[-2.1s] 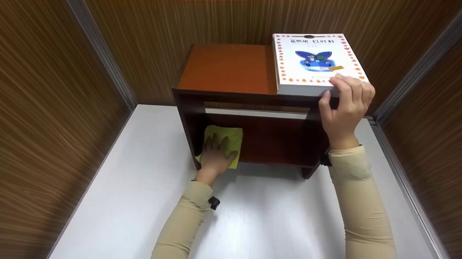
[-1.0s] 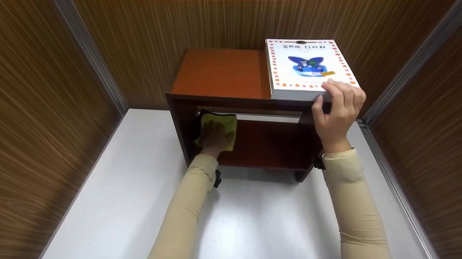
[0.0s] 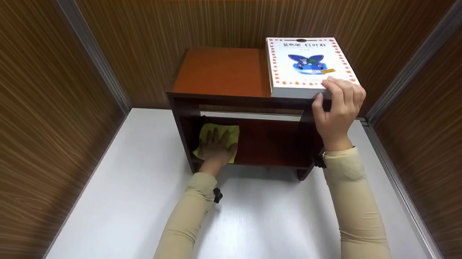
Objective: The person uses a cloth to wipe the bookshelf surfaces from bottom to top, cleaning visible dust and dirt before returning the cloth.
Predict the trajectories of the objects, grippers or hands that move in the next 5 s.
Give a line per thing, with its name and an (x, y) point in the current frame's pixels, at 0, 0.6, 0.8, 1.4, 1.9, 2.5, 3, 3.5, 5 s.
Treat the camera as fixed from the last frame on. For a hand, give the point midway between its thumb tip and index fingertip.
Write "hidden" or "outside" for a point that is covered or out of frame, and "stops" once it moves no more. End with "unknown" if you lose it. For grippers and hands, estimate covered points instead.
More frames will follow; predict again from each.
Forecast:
yellow-green cleaning cloth: hidden hidden hidden (218, 148) hidden hidden (218, 135) (217, 132) (226, 143)

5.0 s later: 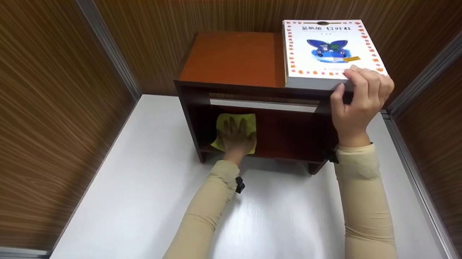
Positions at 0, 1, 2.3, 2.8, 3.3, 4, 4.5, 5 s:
yellow-green cleaning cloth: (235, 133) hidden (247, 137) (252, 121) (252, 123) (258, 140) (261, 133) (265, 123)

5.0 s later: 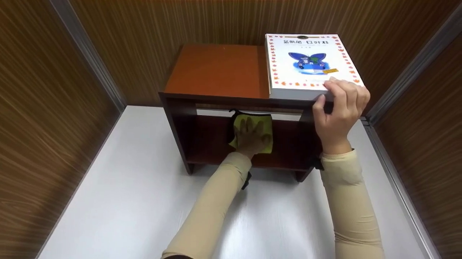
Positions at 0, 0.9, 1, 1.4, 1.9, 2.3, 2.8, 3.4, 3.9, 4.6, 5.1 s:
yellow-green cleaning cloth: (252, 133) hidden hidden hidden (265, 142) (265, 138) (265, 134) hidden hidden (272, 149) (277, 139)

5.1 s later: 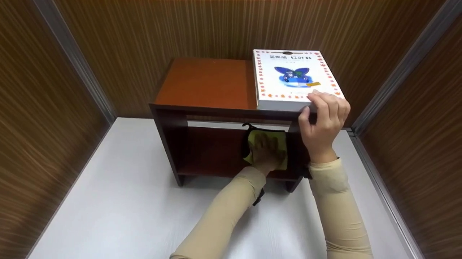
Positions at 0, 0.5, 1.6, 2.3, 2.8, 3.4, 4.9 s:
yellow-green cleaning cloth: (266, 149) hidden hidden (263, 155) (266, 149) (272, 143) (275, 164)

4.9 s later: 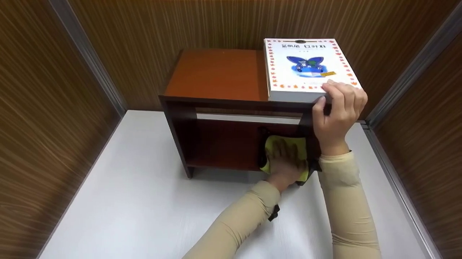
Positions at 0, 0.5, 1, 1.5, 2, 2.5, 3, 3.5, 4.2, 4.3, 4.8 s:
yellow-green cleaning cloth: (285, 157) (286, 154) (285, 147) (284, 141) (284, 143) (285, 155) (286, 156) (285, 151) (284, 144) (283, 144) (281, 147)
left hand: (303, 150) (303, 146) (303, 139) (301, 135) (302, 136) (304, 149) (304, 150) unknown

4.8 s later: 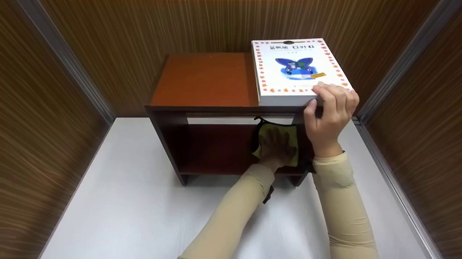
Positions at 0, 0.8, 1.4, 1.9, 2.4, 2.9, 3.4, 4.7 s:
yellow-green cleaning cloth: (275, 148) (271, 153) (265, 161) (262, 153) (259, 146) (257, 139) (253, 135) (251, 153)

